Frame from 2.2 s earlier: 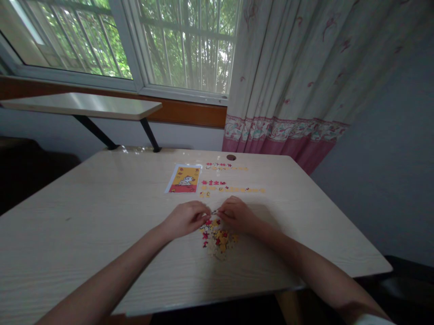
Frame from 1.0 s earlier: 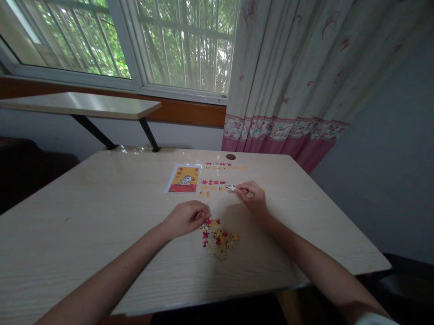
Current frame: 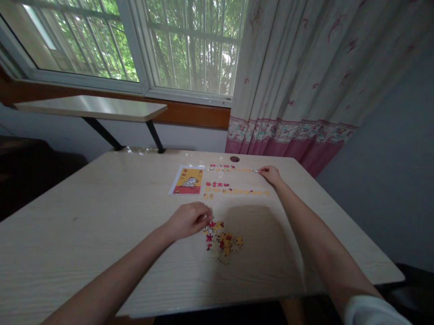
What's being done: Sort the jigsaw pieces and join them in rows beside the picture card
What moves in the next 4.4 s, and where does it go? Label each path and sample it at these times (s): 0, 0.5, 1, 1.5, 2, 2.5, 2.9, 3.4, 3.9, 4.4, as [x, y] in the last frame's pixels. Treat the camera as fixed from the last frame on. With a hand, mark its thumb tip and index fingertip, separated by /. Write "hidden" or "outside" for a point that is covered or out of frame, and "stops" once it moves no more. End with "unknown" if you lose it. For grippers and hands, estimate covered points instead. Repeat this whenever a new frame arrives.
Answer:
yellow jigsaw piece with red patch: hidden hidden hidden [222, 220] [222, 214] [220, 210] [232, 198] [222, 198] [219, 196] [219, 196]
left hand: [210, 218]/[207, 222] [211, 218]/[209, 222] [210, 218]/[208, 221] [217, 219]/[217, 223] [220, 217]/[218, 222] [215, 211]/[215, 215] [215, 212]/[214, 217] [212, 211]/[211, 215] [210, 222]/[217, 217] [212, 224]/[215, 225]
right hand: [259, 172]/[259, 172] [256, 172]/[253, 170] [226, 229]/[219, 224] [226, 223]/[225, 221] [225, 214]/[221, 214] [226, 212]/[224, 211] [236, 198]/[235, 199] [225, 198]/[225, 198] [224, 198]/[224, 198] [225, 215]/[224, 216]

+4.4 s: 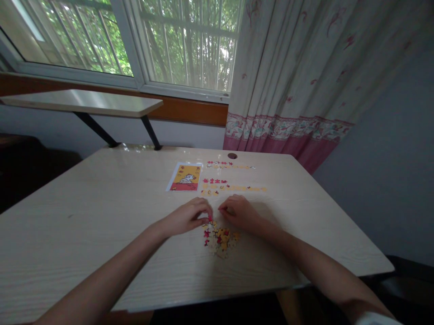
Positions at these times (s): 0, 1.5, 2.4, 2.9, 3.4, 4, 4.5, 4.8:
red jigsaw piece: [210, 219] [233, 188] [231, 182] stops
white and yellow jigsaw piece: hidden [205, 222] [205, 222] [205, 222] [206, 218] [214, 213] [236, 186] [235, 186]
left hand: [210, 220]/[212, 220] [208, 209]/[208, 209] [204, 212]/[204, 215] [204, 227]/[210, 223] [205, 220]/[202, 221] [213, 215]/[207, 216] [211, 211]/[208, 211] [210, 211]/[208, 212]
right hand: [223, 211]/[221, 212] [236, 192]/[236, 187] [233, 181]/[233, 180] [233, 182]/[233, 183] [224, 210]/[224, 211] [218, 215]/[218, 214] [241, 187]/[240, 187] [241, 188]/[239, 188]

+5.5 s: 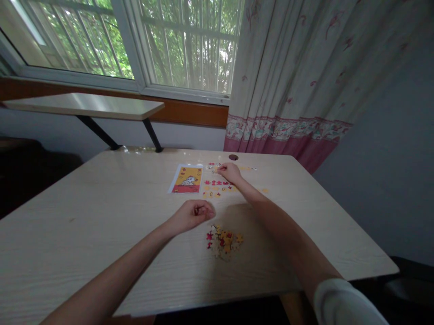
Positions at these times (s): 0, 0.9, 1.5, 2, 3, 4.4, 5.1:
yellow and white jigsaw piece with dark lines: hidden [213, 228] [214, 227] [219, 216] [232, 189] [220, 170] [218, 171]
left hand: [213, 215]/[211, 218] [214, 215]/[212, 217] [213, 226]/[218, 228] [214, 220]/[214, 222] [214, 213]/[216, 209] [213, 219]/[215, 220] [216, 227]/[218, 227]
right hand: [218, 172]/[218, 171] [218, 171]/[216, 170] [230, 205]/[226, 204] [224, 216]/[221, 217] [238, 191]/[236, 191] [224, 171]/[223, 171] [224, 174]/[222, 174]

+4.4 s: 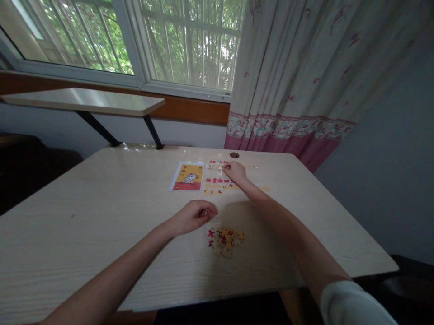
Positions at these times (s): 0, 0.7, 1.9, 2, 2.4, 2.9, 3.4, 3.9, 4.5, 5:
red jigsaw piece: hidden hidden [216, 211] [216, 211] [220, 209] [244, 185] [239, 180] stops
left hand: [214, 216]/[216, 218] [217, 224]/[218, 224] [215, 207]/[214, 216] [216, 207]/[213, 216] [217, 206]/[216, 216] [215, 208]/[216, 212] [214, 211]/[217, 214] [215, 211]/[217, 214] [214, 233]/[219, 229] [213, 232]/[213, 229]
right hand: [225, 168]/[224, 168] [224, 171]/[223, 172] [221, 218]/[221, 210] [220, 217]/[220, 209] [224, 213]/[224, 208] [245, 189]/[245, 184] [240, 181]/[240, 179] [238, 181]/[238, 180] [235, 210]/[234, 210] [231, 216]/[231, 216]

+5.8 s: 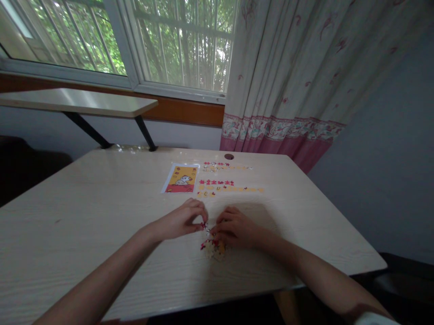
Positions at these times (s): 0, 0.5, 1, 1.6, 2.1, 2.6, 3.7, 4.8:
dark red jigsaw piece: [203, 225] [210, 218] [222, 203] [237, 188] [236, 165] [233, 165] stops
yellow jigsaw piece: hidden hidden hidden hidden hidden hidden [214, 232] [216, 218]
left hand: [204, 227]/[206, 225] [210, 218]/[210, 214] [211, 214]/[210, 212] [208, 219]/[207, 222] [205, 219]/[207, 222] [205, 219]/[207, 222] [211, 236]/[215, 233] [213, 217]/[210, 223]
right hand: [216, 239]/[212, 235] [218, 222]/[215, 220] [229, 205]/[228, 205] [242, 190]/[241, 190] [239, 164]/[238, 164] [235, 165]/[236, 165] [221, 238]/[217, 235] [220, 221]/[220, 220]

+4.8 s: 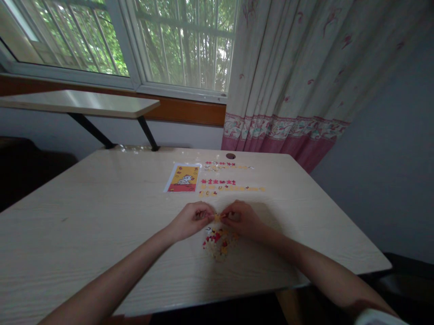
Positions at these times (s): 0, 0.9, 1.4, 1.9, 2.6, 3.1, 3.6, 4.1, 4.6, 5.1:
yellow jigsaw piece: [218, 217] [218, 212] [237, 188] [235, 178] [225, 169] stops
plain yellow jigsaw piece: hidden [217, 219] [218, 217] [218, 217] [216, 215] [218, 218] [218, 219] [218, 216] [219, 215] [235, 195]
left hand: [215, 217]/[212, 222] [215, 212]/[213, 219] [215, 216]/[211, 219] [216, 222]/[222, 218] [214, 220]/[214, 215] [211, 219]/[217, 218] [212, 220]/[214, 221] [211, 217]/[217, 215] [212, 214]/[218, 213] [212, 224]/[219, 224]
right hand: [222, 220]/[222, 219] [223, 215]/[223, 213] [242, 190]/[240, 190] [236, 178]/[236, 178] [227, 170]/[225, 170] [225, 220]/[223, 218] [224, 218]/[224, 217] [227, 214]/[228, 212] [229, 214]/[229, 211] [240, 194]/[240, 196]

